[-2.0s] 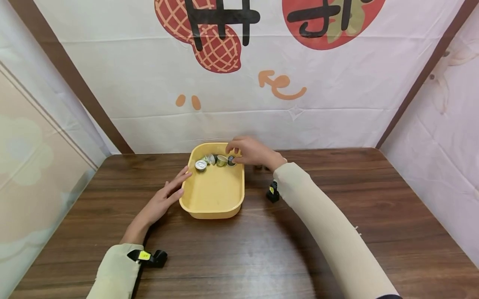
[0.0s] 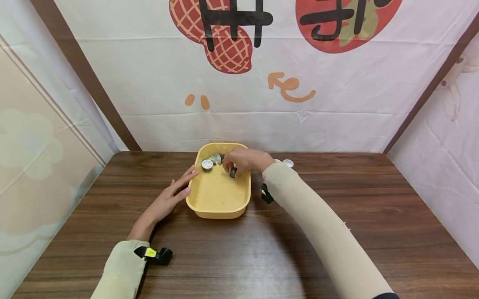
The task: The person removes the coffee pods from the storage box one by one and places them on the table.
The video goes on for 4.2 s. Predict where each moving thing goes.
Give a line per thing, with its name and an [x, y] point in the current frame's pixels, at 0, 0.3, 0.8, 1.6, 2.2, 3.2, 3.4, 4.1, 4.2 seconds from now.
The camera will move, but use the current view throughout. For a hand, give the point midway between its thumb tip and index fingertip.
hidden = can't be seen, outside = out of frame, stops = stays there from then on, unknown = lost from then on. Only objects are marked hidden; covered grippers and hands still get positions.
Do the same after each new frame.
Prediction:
dark coffee pod with foil lid: [234, 172] [233, 173] [233, 173] [233, 161] [239, 158] [258, 150] [267, 149] [289, 155] [291, 156]
right hand: [223, 175] [224, 175] [223, 175] [220, 165] [228, 161] [249, 153] [258, 152] [279, 158] [281, 159]

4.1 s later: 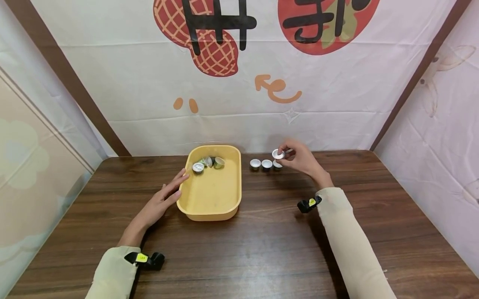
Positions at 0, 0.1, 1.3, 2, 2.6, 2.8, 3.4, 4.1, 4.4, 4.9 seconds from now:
dark coffee pod with foil lid: [278, 155] [280, 156] [294, 161] [290, 164] stops
right hand: [268, 158] [270, 160] [283, 163] [279, 166] [279, 166] [279, 165] [280, 162] [279, 156] [274, 153] [255, 146]

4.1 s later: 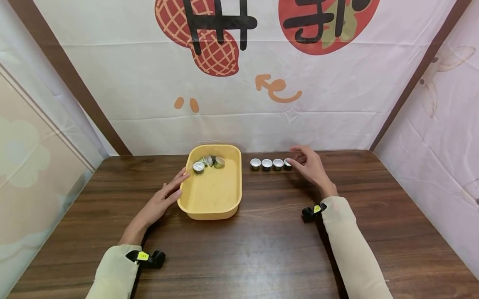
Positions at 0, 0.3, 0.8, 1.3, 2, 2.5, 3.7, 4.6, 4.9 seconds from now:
right hand: [279, 155] [274, 153] [255, 146] [233, 147] [212, 160] [207, 162] [208, 165] [205, 174] [205, 176]

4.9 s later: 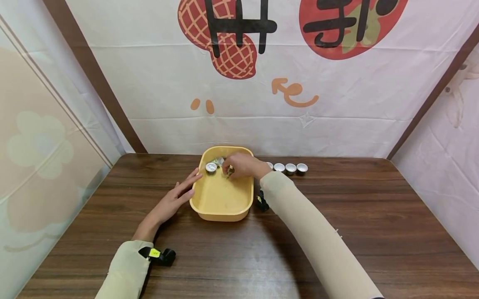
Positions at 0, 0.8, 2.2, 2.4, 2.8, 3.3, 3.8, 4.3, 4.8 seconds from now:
olive coffee pod with foil lid: [229, 171] [232, 168] [265, 169] [269, 172] [268, 178] stops
right hand: [218, 177] [218, 173] [252, 172] [255, 174] [256, 181] stops

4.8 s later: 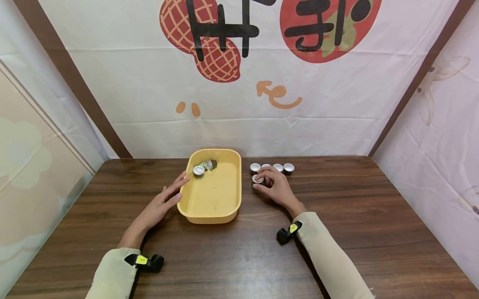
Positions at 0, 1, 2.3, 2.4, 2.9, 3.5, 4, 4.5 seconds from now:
dark coffee pod with foil lid: [211, 164] [211, 164] [211, 164] [211, 164] [211, 164] [212, 166] [214, 173] [215, 179]
right hand: [245, 184] [233, 162] [205, 165] [205, 165] [201, 168] [204, 168] [204, 175] [204, 183]

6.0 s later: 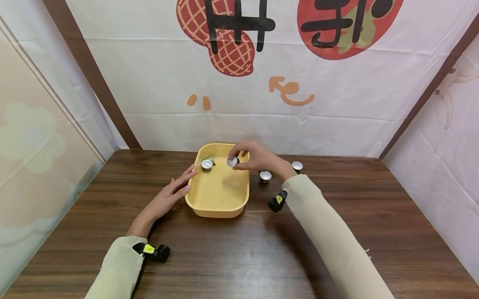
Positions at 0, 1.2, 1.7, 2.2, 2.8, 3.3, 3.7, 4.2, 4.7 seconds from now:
dark coffee pod with foil lid: [233, 162] [288, 175] [292, 179] [282, 180] [279, 178] stops
right hand: [221, 165] [276, 178] [281, 182] [272, 181] stops

